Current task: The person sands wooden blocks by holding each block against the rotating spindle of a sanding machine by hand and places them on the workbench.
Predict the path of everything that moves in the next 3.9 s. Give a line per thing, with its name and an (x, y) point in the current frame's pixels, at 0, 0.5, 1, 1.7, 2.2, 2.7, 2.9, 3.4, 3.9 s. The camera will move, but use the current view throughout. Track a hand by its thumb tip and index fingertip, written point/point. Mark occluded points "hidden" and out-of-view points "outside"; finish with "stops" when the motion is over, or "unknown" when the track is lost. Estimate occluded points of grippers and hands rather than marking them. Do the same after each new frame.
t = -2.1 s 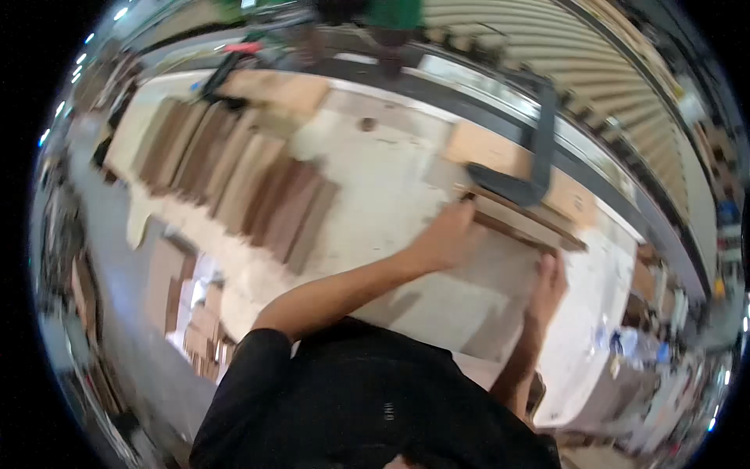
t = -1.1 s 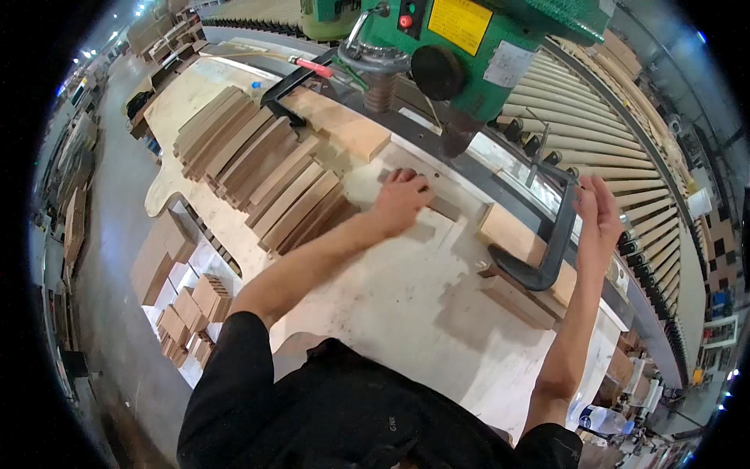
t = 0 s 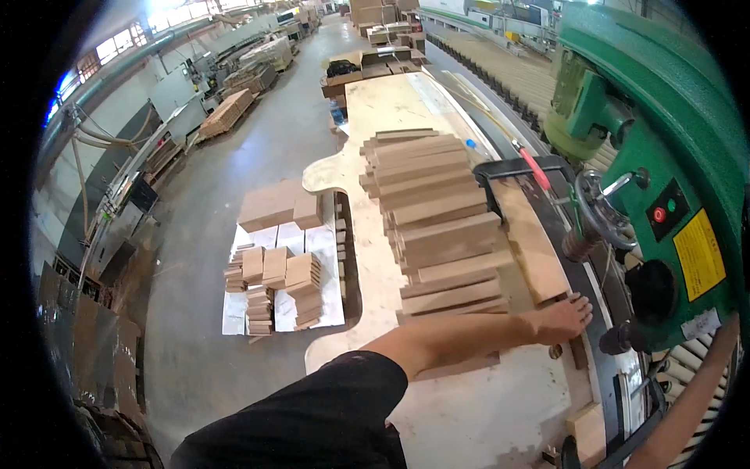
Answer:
drill press feed lever: hidden hidden (692, 341) (667, 324) (648, 319) (704, 354) (699, 350) (657, 324) (668, 340)
wooden block: (574, 340) (575, 340) (575, 341) (574, 337) (574, 338) (572, 328) (577, 344) (580, 368) (583, 367)
left hand: (569, 333)/(588, 313) (568, 334)/(588, 313) (575, 333)/(582, 337) (566, 330)/(587, 317) (567, 327)/(589, 316) (561, 306)/(588, 294) (564, 324)/(592, 310) (572, 346)/(591, 317) (575, 341)/(601, 315)

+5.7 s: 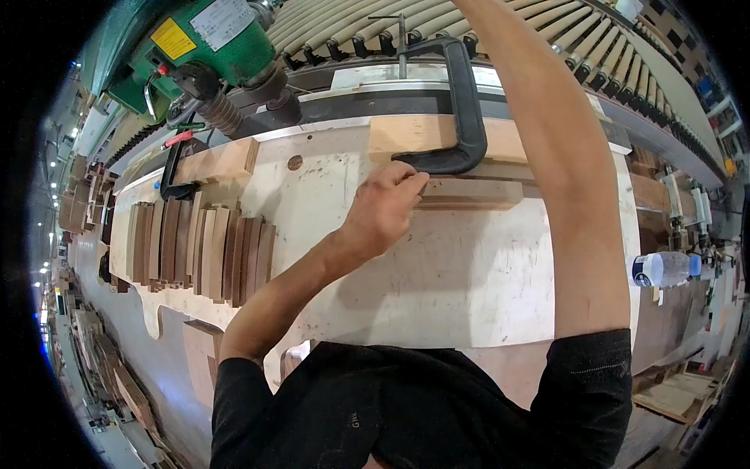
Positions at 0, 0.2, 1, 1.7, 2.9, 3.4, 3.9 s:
drill press feed lever: hidden hidden outside outside (345, 27) outside (341, 45)
wooden block: (265, 260) (265, 260) (274, 252) (290, 140) (289, 141) (326, 135) (326, 133)

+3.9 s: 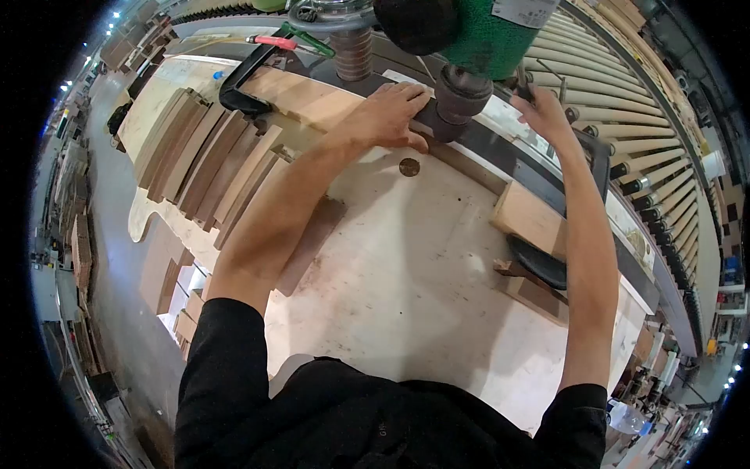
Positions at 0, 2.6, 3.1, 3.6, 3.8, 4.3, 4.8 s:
drill press feed lever: (523, 82) hidden (594, 52) stops
wooden block: (462, 162) (525, 314) stops
wooden block: (312, 246) (312, 246) (306, 246) (357, 229) (420, 216) (415, 175) (416, 220)
left hand: (423, 145)/(430, 97) (497, 318)/(493, 310) (304, 246)/(294, 226) (373, 272)/(380, 243) (409, 240)/(429, 214) (415, 197)/(417, 190) (395, 209)/(416, 209)
right hand: (511, 97)/(520, 101) (622, 79)/(619, 74) (631, 85)/(629, 77) stops

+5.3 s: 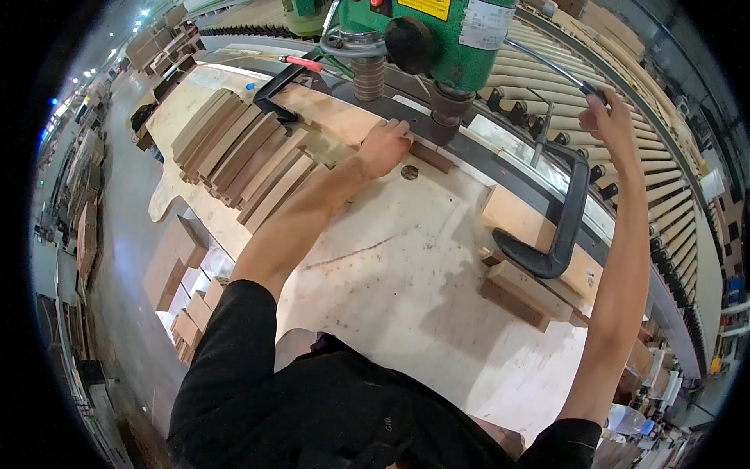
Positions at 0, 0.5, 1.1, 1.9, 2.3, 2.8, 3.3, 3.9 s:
drill press feed lever: (557, 69) (533, 91) (488, 103) (552, 79) (506, 98) (516, 94) hidden hidden
wooden block: (420, 151) (420, 150) (421, 151) (453, 169) (453, 170) (451, 168) (441, 182) (513, 309)
left hand: (399, 149)/(402, 144) (397, 143)/(413, 121) (395, 138)/(412, 119) (419, 157)/(428, 126) (420, 155)/(430, 121) (420, 155)/(425, 124) (402, 178)/(405, 168) (459, 293)/(479, 284)
right hand: (588, 93)/(590, 90) (546, 121)/(549, 121) (478, 108)/(487, 106) (575, 104)/(579, 101) (500, 117)/(512, 119) (517, 118)/(525, 121) (587, 98)/(585, 100) (590, 101)/(587, 102)

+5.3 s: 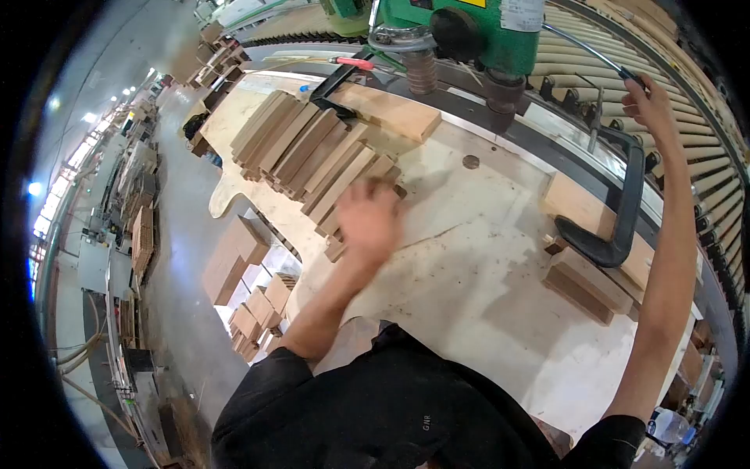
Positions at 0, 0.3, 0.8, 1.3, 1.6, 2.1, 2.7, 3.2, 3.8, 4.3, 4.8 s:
drill press feed lever: (592, 53) (593, 54) (595, 54) (594, 54) (596, 57) (572, 79) (553, 85) (594, 52) (546, 82) (570, 73) (589, 52)
wooden block: (361, 211) (359, 205) (464, 174) (468, 173) (476, 148) (483, 144) (480, 142) (512, 160) (515, 160) (513, 159) (504, 160)
left hand: (407, 206)/(392, 188) (378, 197)/(369, 190) (458, 165)/(472, 175) (461, 173)/(467, 163) (460, 146)/(463, 137) (460, 131)/(473, 109) (460, 136)/(471, 111) (472, 142)/(482, 112) (480, 143)/(485, 119) (478, 145)/(480, 114) (475, 162)/(476, 148)
right hand: (625, 77)/(630, 76) (624, 77)/(630, 74) (625, 79)/(629, 74) (624, 79)/(629, 77) (625, 81)/(629, 78) (574, 106)/(583, 106) (549, 103)/(560, 105) (620, 72)/(625, 72) (537, 95)/(549, 103) (579, 101)/(586, 105) (617, 78)/(623, 80)

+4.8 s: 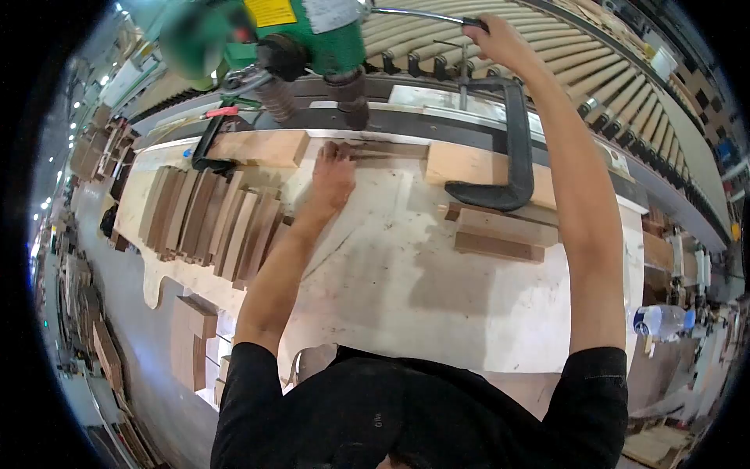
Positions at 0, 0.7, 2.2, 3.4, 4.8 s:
wooden block: (379, 151) (482, 251) (500, 240) stops
wooden block: (272, 249) (272, 249) (272, 249) (266, 255) (347, 144)
left hand: (351, 165)/(347, 151) (423, 254)/(428, 236) (456, 268)/(460, 255) (287, 240)/(278, 235) (334, 155)/(337, 147)

